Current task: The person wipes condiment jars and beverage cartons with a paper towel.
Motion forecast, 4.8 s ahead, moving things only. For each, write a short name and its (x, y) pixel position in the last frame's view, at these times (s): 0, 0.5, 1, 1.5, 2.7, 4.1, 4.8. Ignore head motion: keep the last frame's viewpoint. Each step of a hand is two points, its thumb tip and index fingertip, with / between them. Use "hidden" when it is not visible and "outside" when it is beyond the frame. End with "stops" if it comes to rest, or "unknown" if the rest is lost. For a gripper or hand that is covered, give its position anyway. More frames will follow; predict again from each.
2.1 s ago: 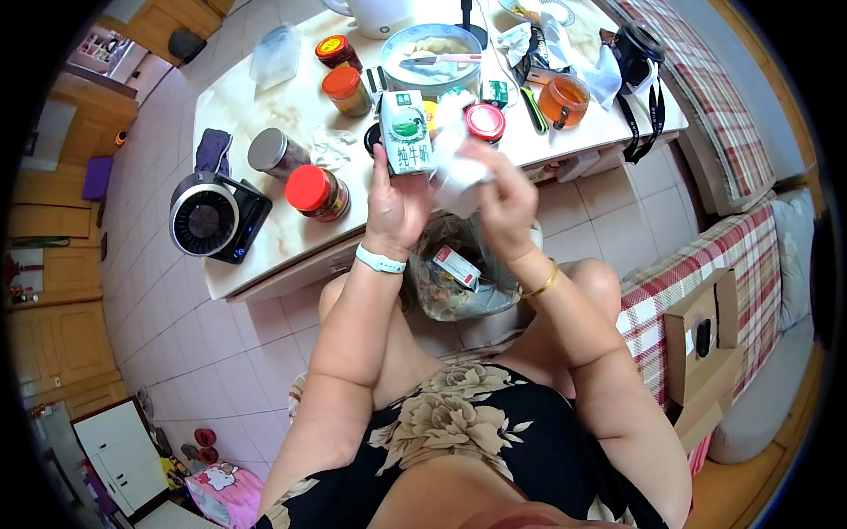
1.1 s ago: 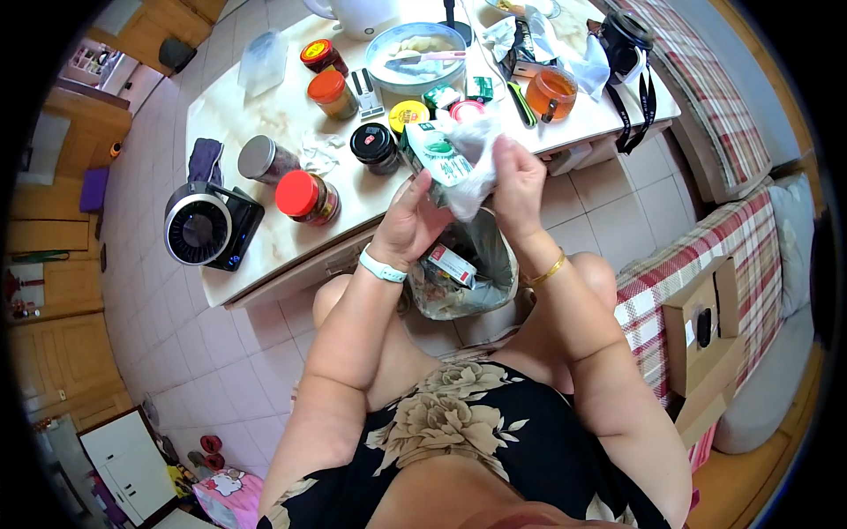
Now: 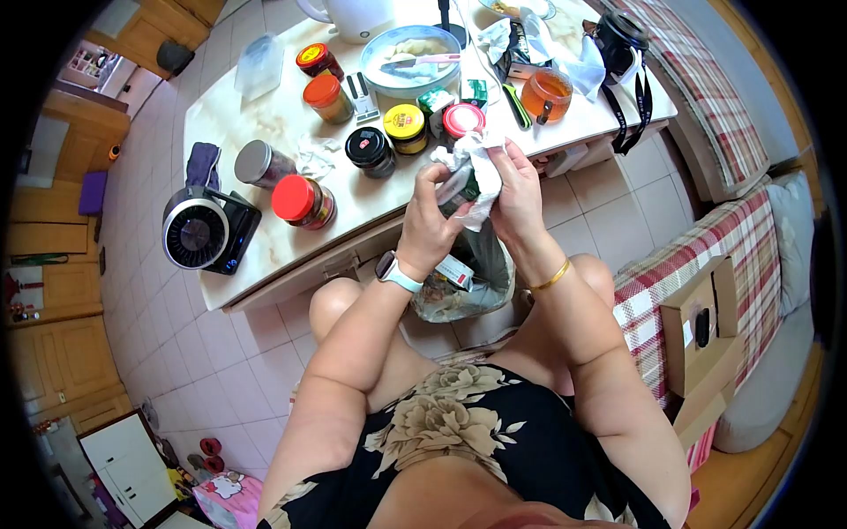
green and white milk carton: (461, 183) (450, 177) (463, 175) (441, 170) (433, 176) (401, 173) (409, 166)
white paper towel: (479, 175) (469, 177) (470, 196) (477, 179) (448, 171) (427, 227) (441, 210)
left hand: (474, 208)/(449, 170) (476, 208)/(440, 164) (473, 201)/(449, 164) (418, 174)/(442, 155) (439, 186)/(437, 153) (411, 192)/(396, 151) (426, 188)/(412, 143)
right hand: (495, 141)/(481, 130) (492, 148)/(475, 136) (493, 152)/(475, 142) (507, 139)/(487, 137) (446, 177)/(440, 132) (443, 187)/(423, 176) (449, 185)/(437, 164)

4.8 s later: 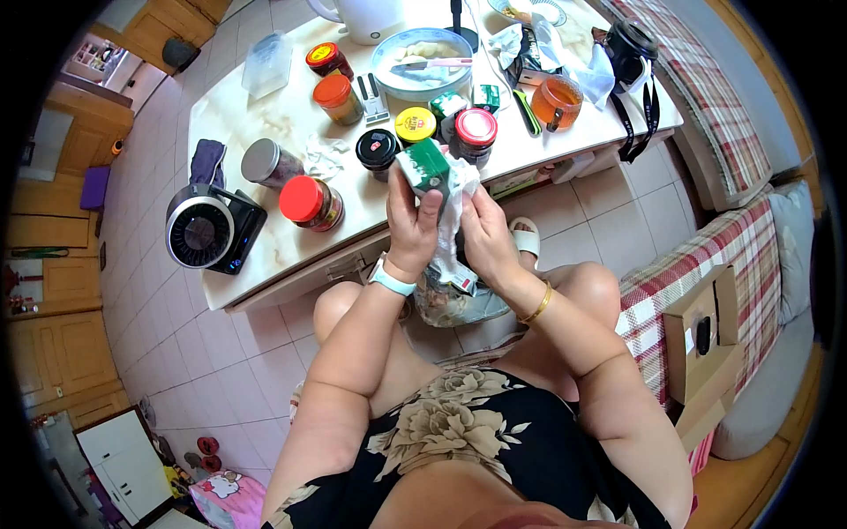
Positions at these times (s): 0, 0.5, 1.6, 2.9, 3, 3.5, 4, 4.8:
green and white milk carton: (425, 171) (429, 172) (421, 175) (523, 118) stops
green and white milk carton: (487, 97) (487, 97) (487, 97) (487, 97) (487, 97) (483, 88) (465, 179) (482, 200)
white paper towel: (454, 216) (453, 218) (482, 194) hidden hidden hidden hidden (498, 188)
left hand: (443, 194)/(427, 147) (409, 178)/(428, 165) (424, 184)/(403, 152) (462, 170)/(436, 133) (459, 171)/(433, 136) (446, 165)/(426, 137) (486, 211)/(455, 158) (490, 230)/(482, 174)
right hand: (463, 191)/(450, 169) (453, 190)/(470, 184) (481, 195)/(489, 171) (517, 111)/(542, 82) (511, 105)/(513, 67) (495, 103)/(480, 80) (490, 193)/(477, 140) (500, 165)/(482, 165)

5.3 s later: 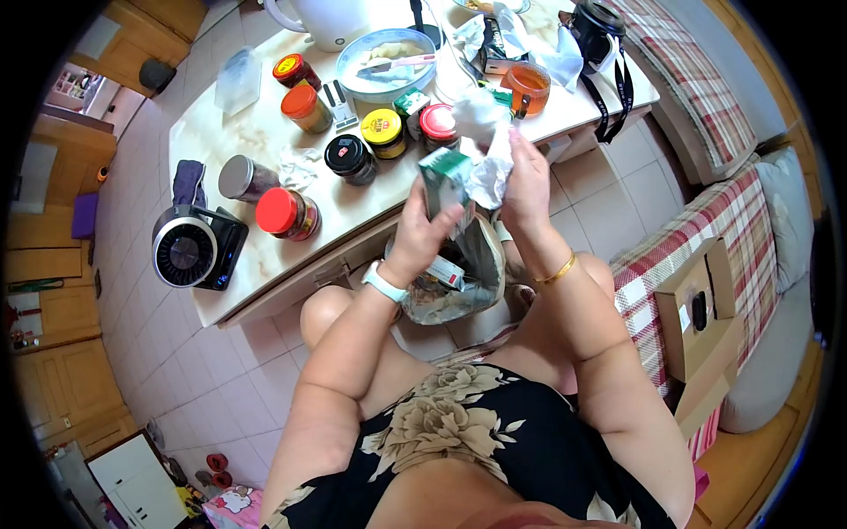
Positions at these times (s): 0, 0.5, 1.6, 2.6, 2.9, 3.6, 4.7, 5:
green and white milk carton: (447, 186) (404, 186) (392, 168) (429, 207) (400, 180) (441, 185) (493, 128) (486, 112)
white paper towel: (486, 148) (392, 155) (438, 160) (419, 177) (428, 191) (452, 235) (493, 142) (501, 123)
left hand: (462, 207)/(447, 169) (401, 182)/(423, 165) (359, 162)/(404, 148) (410, 182)/(434, 168) (382, 168)/(411, 153) (456, 203)/(426, 159) (432, 179)/(422, 157) (422, 183)/(414, 162)
right hand: (511, 132)/(488, 127) (412, 204)/(393, 168) (462, 182)/(453, 147) (438, 182)/(428, 157) (444, 175)/(439, 167) (453, 170)/(432, 182) (478, 147)/(505, 138) (476, 131)/(507, 117)

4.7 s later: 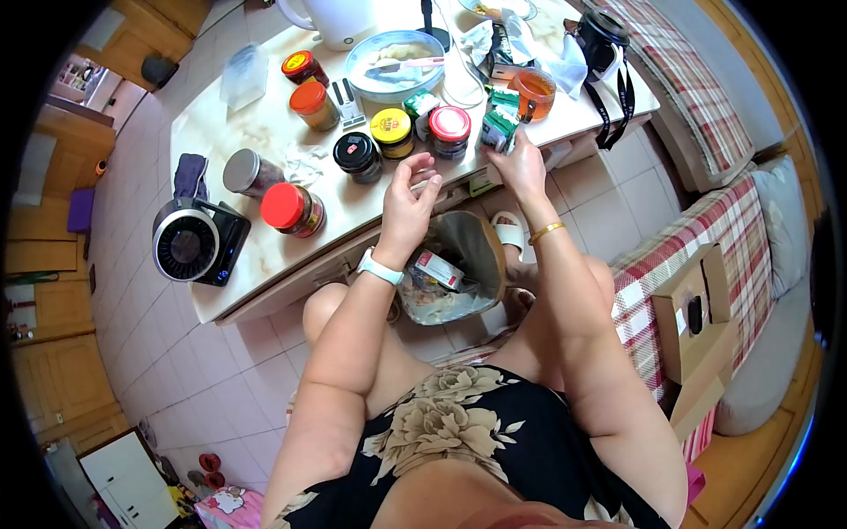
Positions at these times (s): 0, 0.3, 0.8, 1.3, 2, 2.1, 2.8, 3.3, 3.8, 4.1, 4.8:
green and white milk carton: (499, 131) (492, 116) (484, 108) stops
green and white milk carton: (421, 107) (421, 107) (421, 107) (413, 105) (424, 175) (431, 174) (450, 173) (401, 180) (405, 172) (445, 188) (447, 191)
white paper towel: (499, 145) (507, 127) (497, 103) (482, 119) (456, 147) (471, 156) (487, 146) (405, 152) (425, 147) (466, 187) (465, 156)
left hand: (440, 178)/(430, 157) (430, 182)/(423, 162) (422, 181)/(415, 163) (421, 184)/(414, 166) (444, 203)/(406, 157) (445, 203)/(416, 162) (458, 192)/(455, 170) (390, 177)/(409, 165) (397, 176)/(417, 155) (430, 179)/(460, 180) (476, 217)/(448, 170)
right hand: (484, 149)/(510, 142) (482, 134)/(513, 121) (480, 104)/(498, 91) (409, 108)/(427, 83) (428, 167)/(450, 128) (448, 151)/(467, 128) (511, 127)/(487, 122) (409, 220)/(394, 192) (415, 210)/(412, 169) (461, 150)/(449, 137) (467, 163)/(448, 144)

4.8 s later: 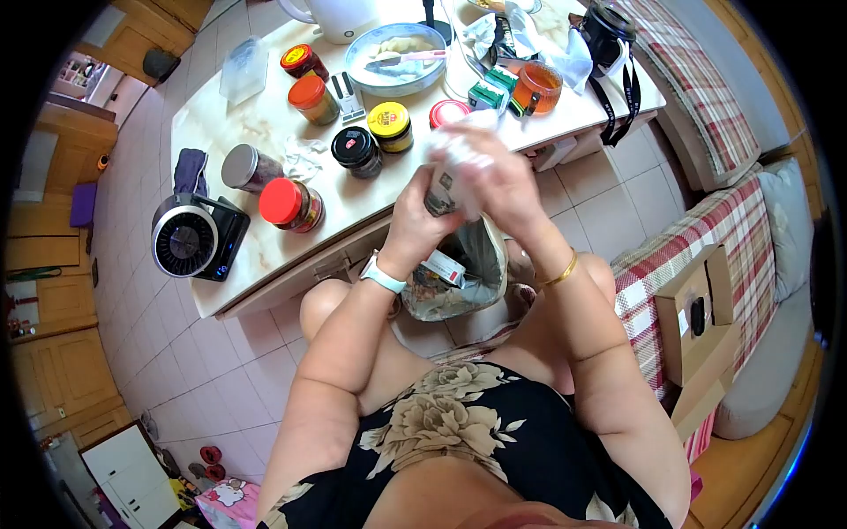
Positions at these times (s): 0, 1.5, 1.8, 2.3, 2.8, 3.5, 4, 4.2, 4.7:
green and white milk carton: (446, 186) (418, 171) (383, 163) (389, 173) (412, 166) (409, 174) (388, 161) (380, 171) (412, 182)
white paper towel: (463, 152) (439, 160) (414, 173) (434, 192) (444, 180) (443, 187) (413, 172) (407, 186) (429, 188)
left hand: (475, 214)/(447, 165) (433, 182)/(435, 157) (382, 172)/(411, 154) (348, 161)/(399, 143) (404, 166)/(417, 149) (392, 161)/(407, 145) (361, 158)/(412, 151) (353, 160)/(393, 145) (387, 163)/(418, 155)
right hand: (465, 159)/(446, 140) (441, 176)/(440, 135) (414, 207)/(410, 156) (443, 184)/(430, 163) (435, 183)/(440, 145) (435, 184)/(440, 170) (408, 225)/(390, 195) (419, 216)/(394, 186) (434, 200)/(417, 157)

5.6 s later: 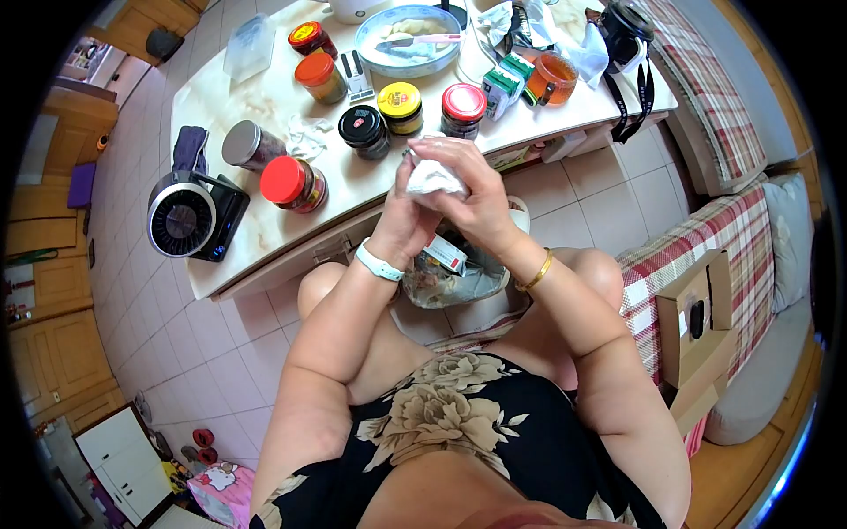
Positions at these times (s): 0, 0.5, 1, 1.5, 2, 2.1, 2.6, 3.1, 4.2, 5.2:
green and white milk carton: (418, 169) (428, 172) (427, 184) (400, 154) (442, 163) (433, 174) (437, 184) (471, 184) (452, 154) (461, 181)
white paper towel: (434, 179) (497, 147) (426, 148) (419, 157) (482, 129) (461, 153) (439, 162) (477, 153) (518, 133) (469, 128)
left hand: (399, 152)/(440, 147) (403, 152)/(455, 158) (398, 158)/(434, 147) (379, 144)/(420, 132) (463, 171)/(422, 127) (451, 175)/(428, 140) (440, 179)/(427, 142) (468, 195)/(473, 149) (470, 181)/(443, 134) (475, 205)/(439, 130)
right hand: (431, 185)/(424, 148) (533, 120)/(504, 112) (442, 179)/(428, 143) (438, 191)/(418, 162) (501, 135)/(479, 117) (444, 175)/(427, 147) (445, 162)/(437, 140) (472, 144)/(452, 144) (546, 108)/(536, 96) (476, 144)/(469, 146)

